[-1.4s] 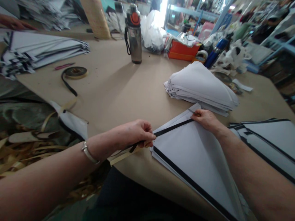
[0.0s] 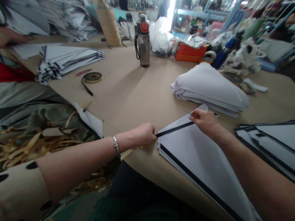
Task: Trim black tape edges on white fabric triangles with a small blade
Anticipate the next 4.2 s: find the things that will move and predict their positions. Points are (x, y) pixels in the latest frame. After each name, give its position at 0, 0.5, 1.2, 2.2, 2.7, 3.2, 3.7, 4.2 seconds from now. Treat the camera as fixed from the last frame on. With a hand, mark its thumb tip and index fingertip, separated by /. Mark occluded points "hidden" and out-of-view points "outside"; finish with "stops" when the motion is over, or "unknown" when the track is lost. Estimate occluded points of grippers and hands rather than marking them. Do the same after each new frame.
small blade with yellow handle: (193, 114) (165, 126) (167, 140) (229, 142) (225, 140) outside (231, 168) (277, 191)
long black tape strip: (165, 132) (157, 134) (156, 136) (171, 140) (170, 138) (170, 137) (202, 164) (219, 176)
white fabric triangle: (203, 153) (203, 153) (203, 153) (198, 152) (196, 150) outside outside outside
left hand: (154, 139)/(153, 141) (152, 137)/(150, 141) (153, 140)/(149, 144) (167, 141)/(161, 145) (167, 141)/(161, 143) (169, 141)/(164, 142) (199, 166)/(188, 168) (194, 170)/(181, 170)
right hand: (190, 118)/(190, 118) (164, 130)/(168, 128) (165, 139)/(167, 143) (226, 144)/(228, 146) (228, 144)/(227, 145) outside (219, 172)/(212, 162) (260, 195)/(259, 199)

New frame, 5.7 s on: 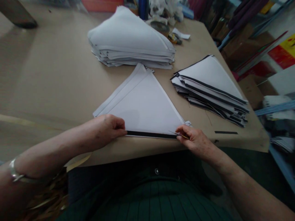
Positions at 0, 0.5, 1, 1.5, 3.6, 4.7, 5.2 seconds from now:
small blade with yellow handle: (180, 134) (178, 130) (178, 132) (178, 132) (108, 134) hidden (145, 106)
long black tape strip: (151, 134) (126, 133) (108, 133) (106, 134) (99, 137) hidden hidden
white fabric triangle: (145, 110) (145, 110) (145, 110) (145, 110) (145, 110) (145, 110) (132, 107)
left hand: (123, 132)/(119, 138) (51, 128)/(50, 133) outside outside (88, 138)/(90, 138) unknown
right hand: (178, 137)/(175, 135) (179, 137)/(178, 133) (179, 138)/(178, 136) (176, 136)/(171, 135) (100, 135)/(109, 138) (106, 141)/(105, 139) (150, 110)/(146, 109)

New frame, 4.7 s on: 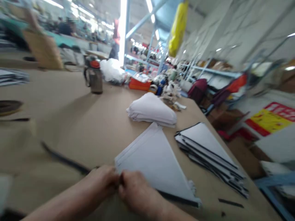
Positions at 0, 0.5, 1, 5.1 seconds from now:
small blade with yellow handle: hidden (160, 156) (177, 170) (171, 130)
long black tape strip: hidden hidden (148, 184) (113, 174)
white fabric triangle: (152, 166) (156, 156) (162, 172) (161, 171)
right hand: (122, 187)/(121, 184) (163, 161)/(160, 159) (175, 174)/(172, 170) (171, 134)/(172, 134)

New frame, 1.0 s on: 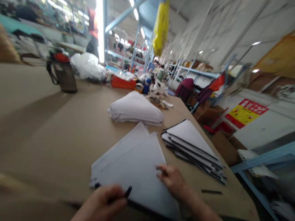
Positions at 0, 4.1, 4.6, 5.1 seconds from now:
small blade with yellow handle: (161, 171) (157, 129) (136, 136) (108, 157)
long black tape strip: (128, 192) (92, 185) (72, 196) (46, 211)
right hand: (159, 175)/(156, 171) (157, 133)/(158, 133) (135, 143)/(136, 144) (104, 168)/(113, 160)

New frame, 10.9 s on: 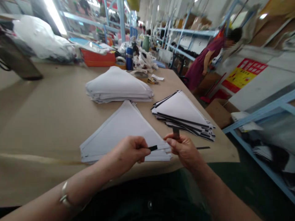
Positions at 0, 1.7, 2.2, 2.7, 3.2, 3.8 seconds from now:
small blade with yellow handle: (176, 133) (181, 141) (170, 139) (167, 141) (162, 137) (157, 144)
long black tape strip: (153, 148) (141, 151) (135, 151) (135, 153) (133, 153) (121, 155)
left hand: (150, 153)/(145, 156) (109, 157)/(99, 159) unknown
right hand: (164, 141)/(161, 141) (177, 146)/(178, 148) (168, 145)/(168, 147) (167, 146)/(168, 150) (162, 144)/(162, 145) (157, 149)/(155, 148)

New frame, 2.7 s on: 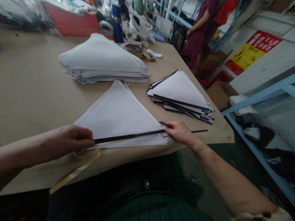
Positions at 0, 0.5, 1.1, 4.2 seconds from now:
small blade with yellow handle: (165, 124) (160, 120) (154, 127) (71, 132)
long black tape strip: (130, 136) (128, 137) (115, 139) outside
left hand: (97, 145)/(85, 150) (95, 145)/(85, 152) (69, 146)/(66, 153) outside
right hand: (165, 129)/(166, 133) (160, 127)/(159, 128) (154, 132)/(152, 131) (72, 137)/(74, 139)

